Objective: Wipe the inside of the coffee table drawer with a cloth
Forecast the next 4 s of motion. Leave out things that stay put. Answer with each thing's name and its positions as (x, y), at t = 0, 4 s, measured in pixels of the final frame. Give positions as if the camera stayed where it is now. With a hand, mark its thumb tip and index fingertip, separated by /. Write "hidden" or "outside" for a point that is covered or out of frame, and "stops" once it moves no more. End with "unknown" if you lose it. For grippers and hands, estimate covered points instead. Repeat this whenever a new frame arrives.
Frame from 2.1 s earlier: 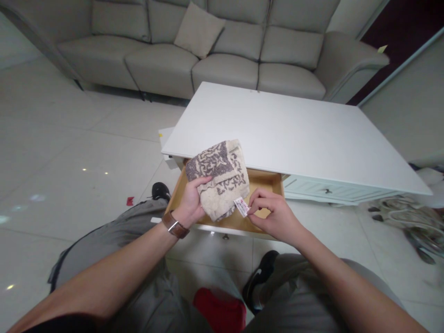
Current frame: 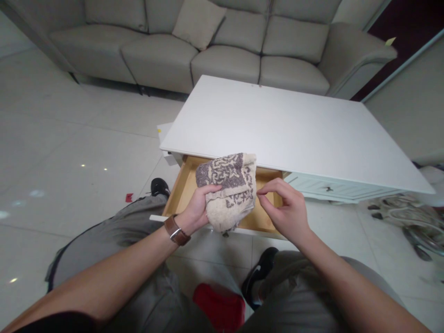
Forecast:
right hand: (262, 194)/(258, 199) (261, 253)/(255, 273)

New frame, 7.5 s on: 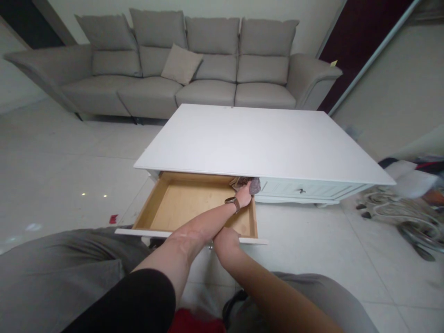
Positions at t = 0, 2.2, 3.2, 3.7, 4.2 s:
beige and purple patterned cloth: hidden hidden (249, 227) (239, 216) (237, 193)

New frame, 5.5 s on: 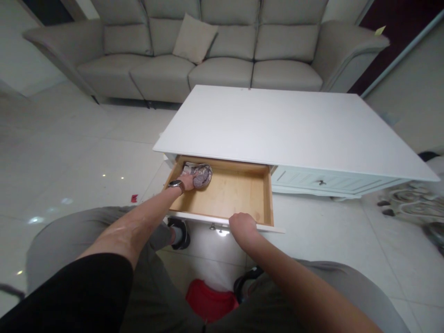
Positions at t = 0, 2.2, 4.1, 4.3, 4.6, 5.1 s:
beige and purple patterned cloth: (198, 175) hidden hidden (169, 188) (171, 184) (176, 175)

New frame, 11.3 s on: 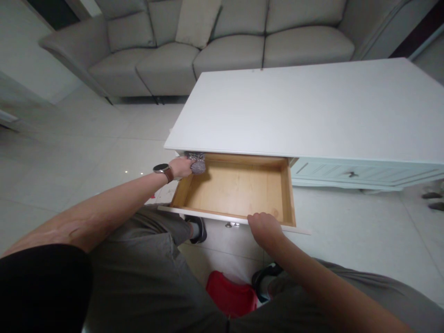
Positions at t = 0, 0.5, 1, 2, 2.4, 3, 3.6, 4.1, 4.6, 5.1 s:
beige and purple patterned cloth: (196, 164) (192, 169) (209, 173) (247, 186) (206, 174) (266, 181) (219, 188) (203, 185) (189, 200) (221, 205)
left hand: (192, 170)/(196, 163) (198, 181)/(204, 177) (211, 177)/(210, 172) (244, 206)/(255, 188) (216, 189)/(210, 170) (276, 201)/(278, 180) (220, 201)/(226, 185) (199, 188)/(210, 180) (185, 205)/(183, 205) (216, 211)/(212, 211)

